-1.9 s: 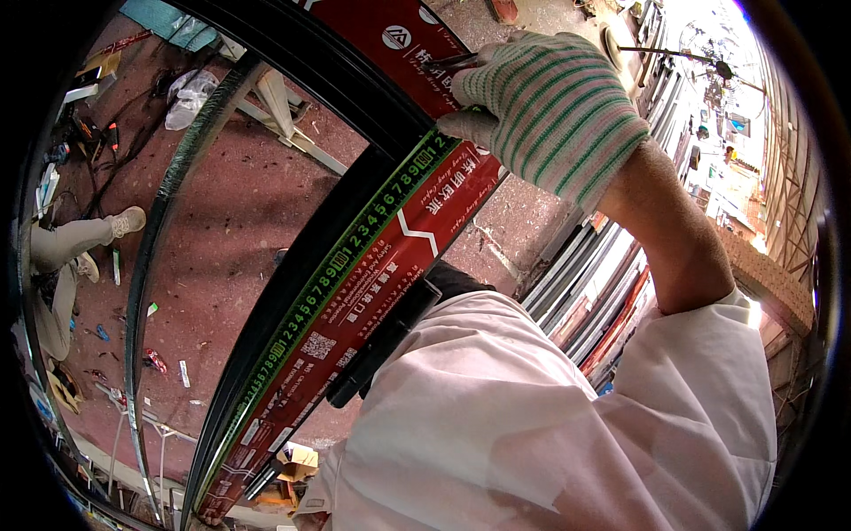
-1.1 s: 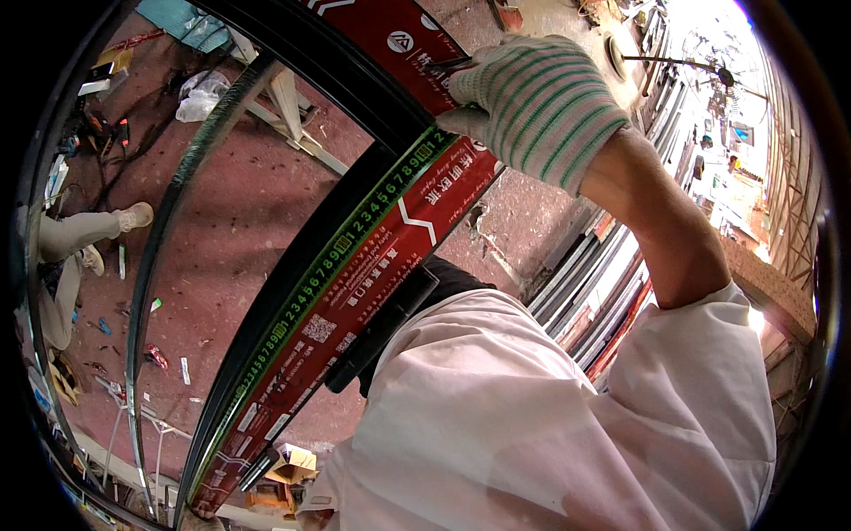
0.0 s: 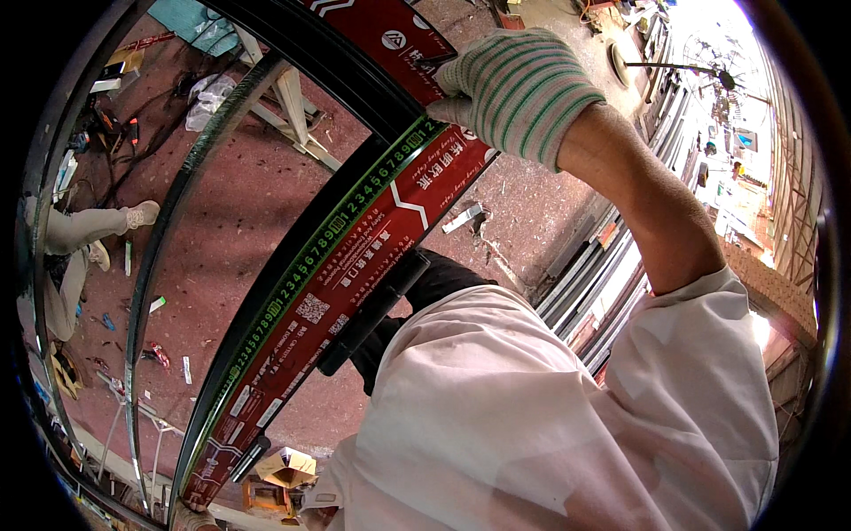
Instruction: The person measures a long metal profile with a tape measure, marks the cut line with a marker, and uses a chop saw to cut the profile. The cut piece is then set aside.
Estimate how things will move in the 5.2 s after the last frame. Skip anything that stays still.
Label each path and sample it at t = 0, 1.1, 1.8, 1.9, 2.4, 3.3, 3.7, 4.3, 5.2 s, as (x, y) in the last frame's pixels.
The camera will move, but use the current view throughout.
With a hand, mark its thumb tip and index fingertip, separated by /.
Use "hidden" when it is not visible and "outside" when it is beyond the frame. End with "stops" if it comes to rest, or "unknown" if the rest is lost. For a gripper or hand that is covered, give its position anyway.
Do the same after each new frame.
green and black tape measure: (332, 231) (336, 237) (337, 239) (338, 238) (341, 241) (314, 245) (299, 253) (276, 258) (443, 207)
left hand: (179, 496)/(182, 491) (176, 496)/(182, 494) (176, 496)/(181, 490) (176, 495)/(181, 489) (177, 494)/(182, 489) (174, 490)/(181, 487) (172, 487)/(179, 485) (160, 473)/(165, 469) unknown

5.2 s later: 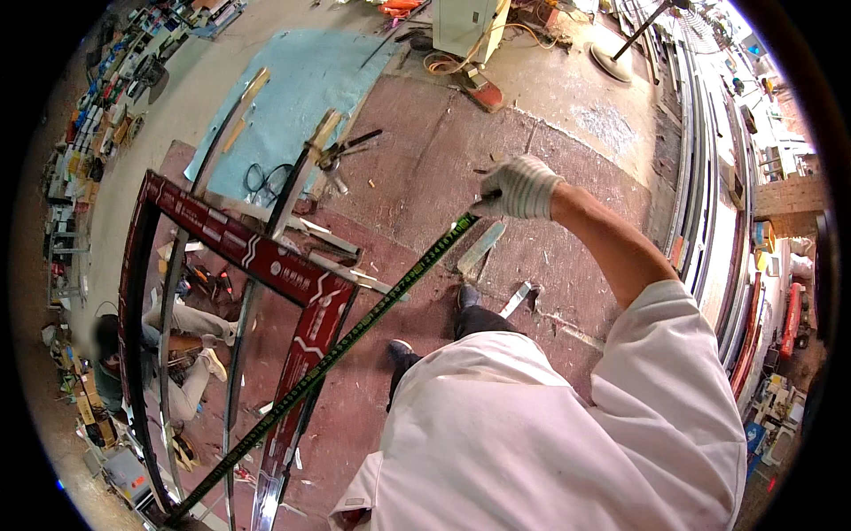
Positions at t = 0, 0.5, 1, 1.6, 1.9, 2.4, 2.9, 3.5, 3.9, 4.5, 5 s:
green and black tape measure: (352, 337) (413, 239) (338, 84) (280, 4) outside (240, 11) (229, 25) (222, 11) outside stops
left hand: (165, 518)/(163, 516) (52, 363)/(55, 352) (80, 138)/(88, 138) (92, 57)/(99, 52) (131, 4)/(140, 2) (145, 39)/(153, 34) (158, 58)/(164, 54) (177, 50)/(177, 49) (171, 21)/(159, 32) (172, 15)/(168, 23) (164, 25)/(169, 31)
right hand: (478, 210)/(496, 200) (576, 200)/(584, 202) (554, 134)/(563, 142) (480, 44)/(495, 52) (448, 10)/(463, 12) outside outside outside outside outside outside

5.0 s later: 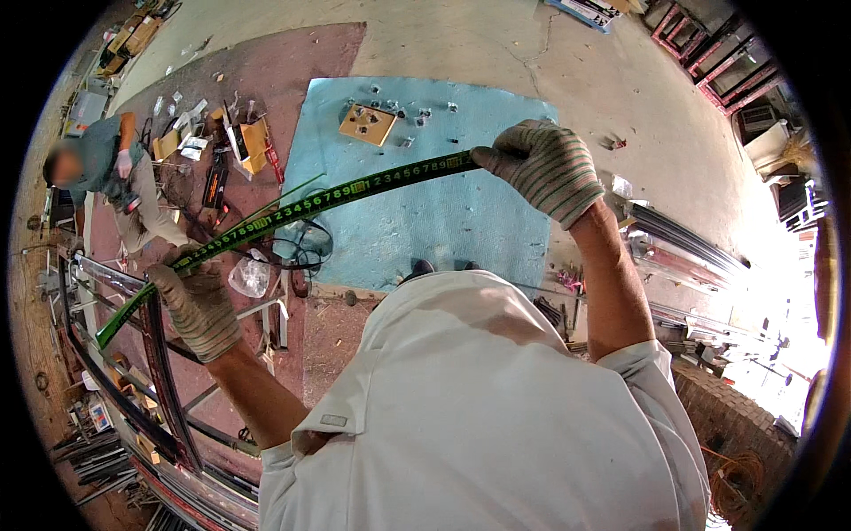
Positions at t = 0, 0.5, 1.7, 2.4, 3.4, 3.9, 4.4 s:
green and black tape measure: (326, 199) (334, 202) (356, 232) (407, 230) (413, 228) (392, 233) (372, 236)
left hand: (151, 277)/(176, 253) (160, 272)/(188, 252) (286, 243)/(321, 231) (381, 224)/(431, 209) (383, 225)/(442, 208) (354, 224)/(422, 209) (308, 237)/(375, 220)
right hand: (479, 156)/(505, 159) (488, 162)/(513, 160) (468, 189)/(494, 179) (452, 212)/(481, 199) (455, 211)/(484, 199) (456, 206)/(489, 193) (459, 201)/(495, 194)

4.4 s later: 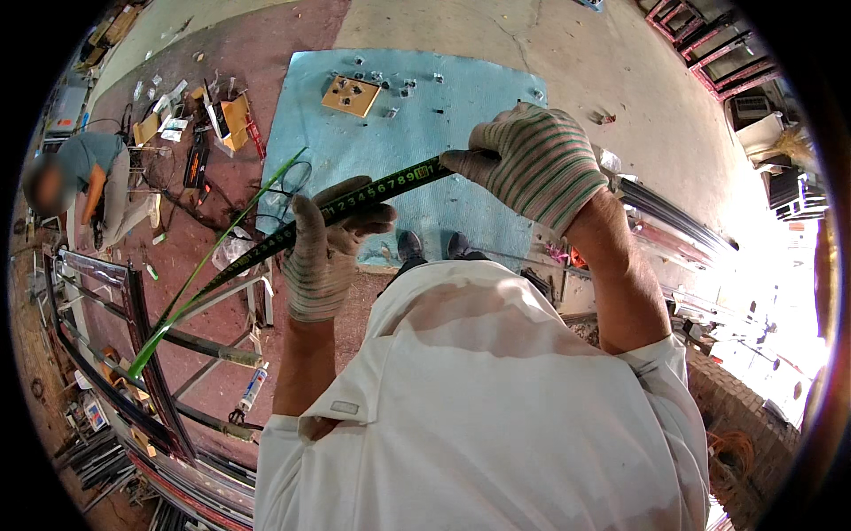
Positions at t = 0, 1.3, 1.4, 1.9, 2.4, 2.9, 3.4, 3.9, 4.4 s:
green and black tape measure: (359, 199) (437, 75) (468, 52) outside outside (669, 3) (705, 34) (737, 72) (746, 117)
left hand: (291, 202)/(361, 183) (364, 55)/(414, 73) (392, 28)/(436, 51) outside outside unknown
right hand: (450, 161)/(488, 156) (529, 75)/(547, 93) (550, 61)/(565, 80) (625, 37)/(632, 59) (658, 32)/(660, 53) (690, 62)/(690, 74) (724, 91)/(722, 103) (736, 139)/(730, 148) (738, 172)/(732, 177)

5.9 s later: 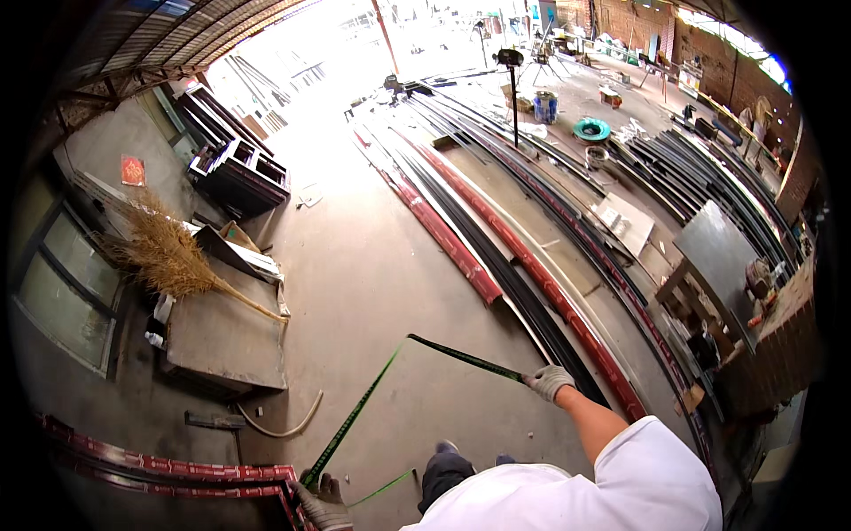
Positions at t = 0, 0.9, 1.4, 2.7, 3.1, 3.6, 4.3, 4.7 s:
green and black tape measure: (408, 337) (381, 215) (336, 158) (318, 117) (323, 104) (310, 97) (308, 87) (315, 85)
left hand: (290, 483)/(306, 478) (287, 247)/(300, 251) (275, 214)/(285, 213) (277, 137)/(282, 138) (284, 113)/(289, 116) (277, 104)/(281, 107) (276, 93)/(280, 95) (282, 88)/(285, 90)
right hand: (523, 379)/(537, 387) (449, 268)/(458, 280) (390, 172)/(400, 180) (351, 125)/(358, 128) (349, 122)/(351, 126) (332, 111)/(335, 114) (326, 100)/(328, 102) (328, 95)/(330, 98)

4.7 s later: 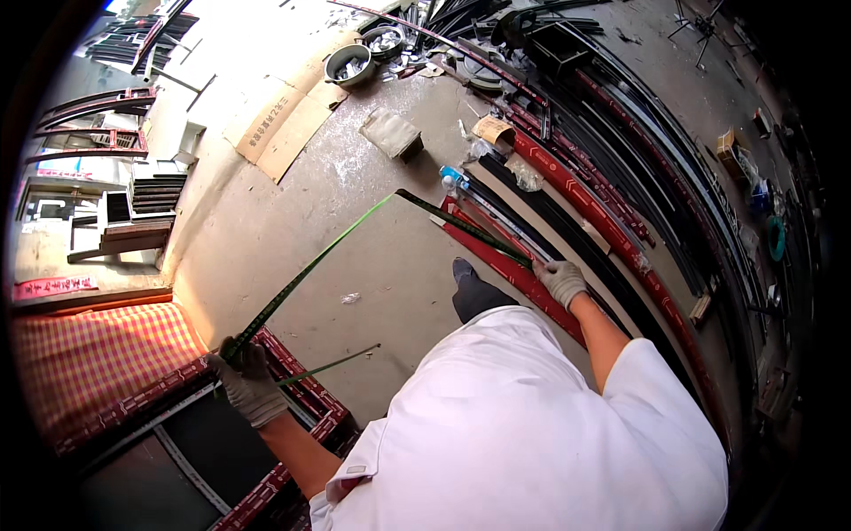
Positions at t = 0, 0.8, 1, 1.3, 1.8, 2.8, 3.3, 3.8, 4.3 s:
green and black tape measure: (399, 192) (298, 77) (298, 41) (323, 12) outside outside outside (445, 15) (442, 58)
left hand: (209, 363)/(227, 346) (148, 118)/(163, 115) (147, 76)/(159, 73) (174, 25)/(184, 23) outside/(301, 1) outside outside (407, 18)/(412, 24) (417, 40)/(419, 52)
right hand: (533, 264)/(545, 275) (477, 93)/(495, 106) (483, 70)/(500, 86) (504, 66)/(519, 82) (618, 37)/(628, 45) outside outside (606, 12)/(616, 14) (569, 33)/(583, 38)

